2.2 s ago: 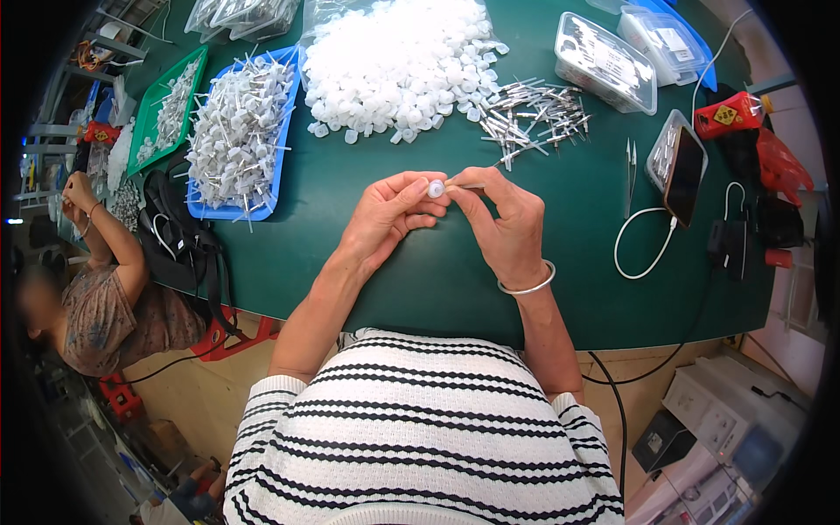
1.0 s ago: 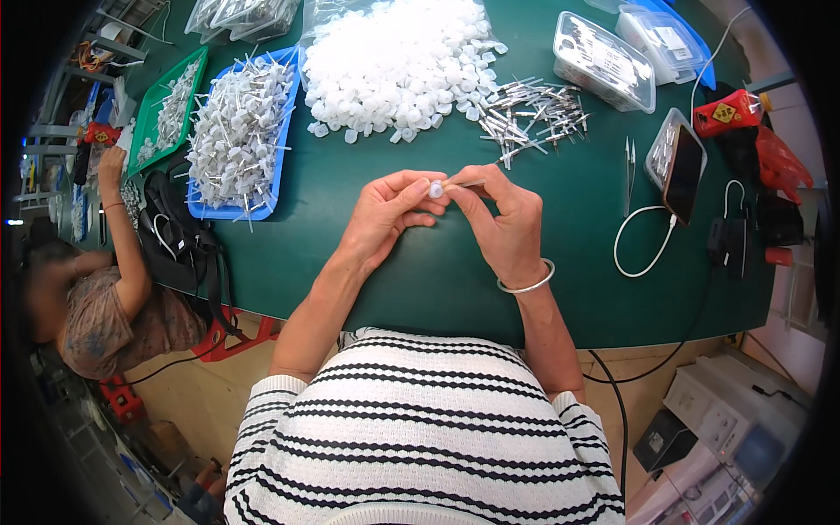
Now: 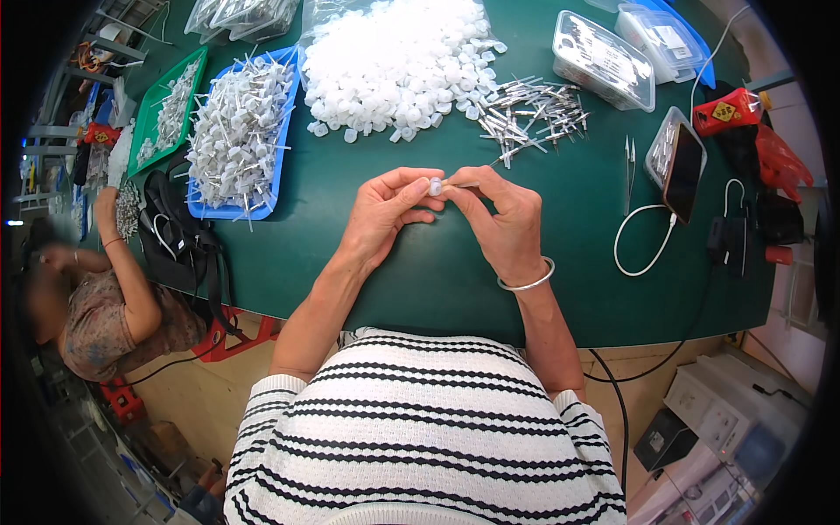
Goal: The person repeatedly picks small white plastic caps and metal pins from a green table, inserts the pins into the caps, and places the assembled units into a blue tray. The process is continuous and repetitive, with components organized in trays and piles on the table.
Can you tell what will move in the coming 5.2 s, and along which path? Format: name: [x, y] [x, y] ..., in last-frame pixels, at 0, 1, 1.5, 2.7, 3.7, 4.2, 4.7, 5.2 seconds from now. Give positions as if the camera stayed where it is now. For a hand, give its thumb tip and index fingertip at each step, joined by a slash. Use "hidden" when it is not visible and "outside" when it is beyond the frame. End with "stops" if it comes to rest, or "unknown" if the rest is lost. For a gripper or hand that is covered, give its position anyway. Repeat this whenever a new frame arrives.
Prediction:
small white plastic cap: [434, 186] [436, 183] [441, 192] [452, 209] [437, 228] [187, 148] hidden hidden
metal pin with white sleeve: [463, 185] [451, 187] [452, 194] [444, 209] [437, 219] [184, 157] hidden hidden
metal pin with white sleeve: hidden hidden hidden hidden hidden hidden [530, 165] [492, 176]
left hand: [424, 181]/[438, 176] [427, 190]/[432, 171] [432, 199]/[436, 178] [437, 218]/[438, 202] [437, 219]/[440, 220] [200, 130]/[193, 125] [361, 145]/[323, 106] [383, 166]/[359, 120]
right hand: [452, 188]/[455, 184] [453, 190]/[462, 192] [457, 196]/[463, 207] [457, 203]/[446, 218] [446, 217]/[435, 232] [512, 166]/[504, 152] [536, 167]/[536, 158] [523, 156]/[510, 157]

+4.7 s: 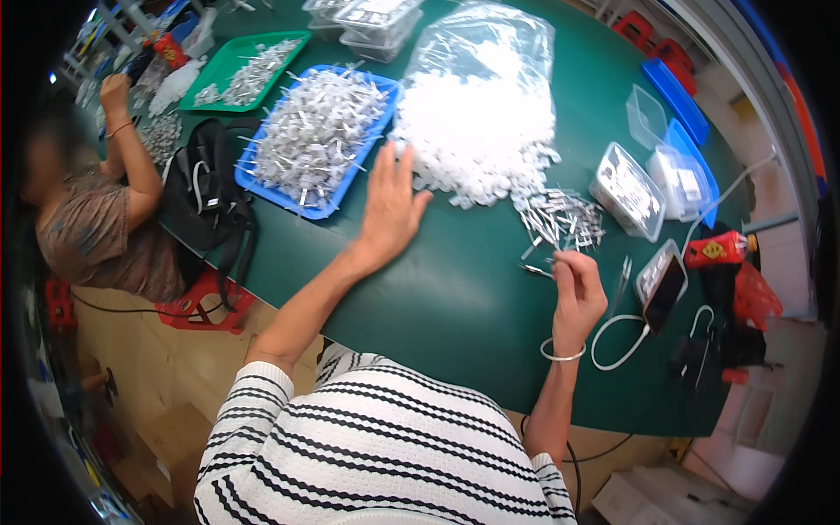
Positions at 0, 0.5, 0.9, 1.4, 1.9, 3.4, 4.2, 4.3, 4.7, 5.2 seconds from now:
small white plastic cap: hidden hidden hidden [438, 229] [438, 230] [482, 258] [488, 258] stops
metal pin with white sleeve: [554, 260] [520, 259] [512, 261] [503, 257] [511, 259] stops
left hand: [422, 194]/[409, 148] [433, 219]/[433, 173] [456, 254]/[463, 222] [475, 271]/[473, 273] [429, 232]/[432, 222] [474, 252]/[478, 246] stops
right hand: [558, 263]/[561, 256] [549, 251]/[539, 249] [541, 247]/[531, 246] [518, 256]/[514, 242] [512, 258]/[505, 249] [502, 261]/[506, 245] stops

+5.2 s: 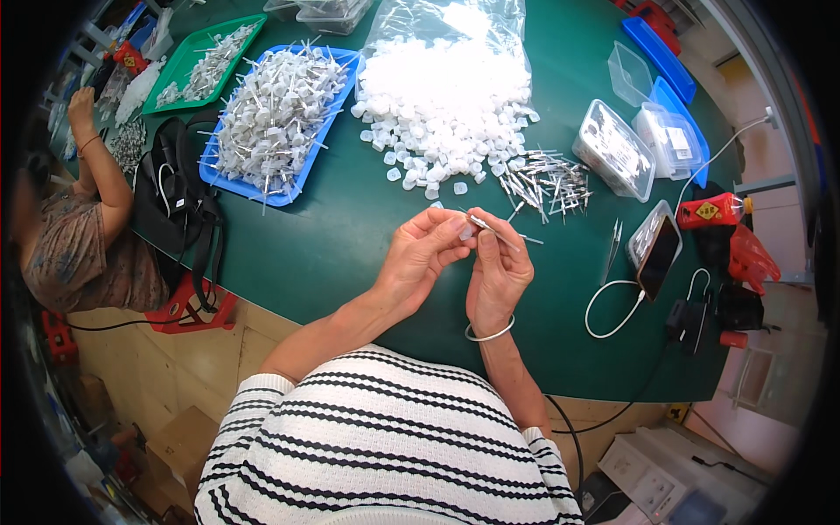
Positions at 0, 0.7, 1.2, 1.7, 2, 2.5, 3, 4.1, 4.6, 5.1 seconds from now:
small white plastic cap: [466, 231] [461, 214] [451, 214] [455, 218] [455, 220] stops
left hand: [455, 220]/[461, 219] [449, 211]/[462, 201] [440, 200]/[457, 203] [444, 212]/[459, 205] [443, 212]/[458, 207] [444, 211]/[461, 210] stops
right hand: [484, 235]/[489, 215] [493, 222]/[497, 210] [477, 227]/[481, 215] [494, 221]/[497, 214] [486, 222]/[490, 218] [482, 224]/[485, 219] [477, 225]/[484, 219] [472, 229]/[481, 223] stops

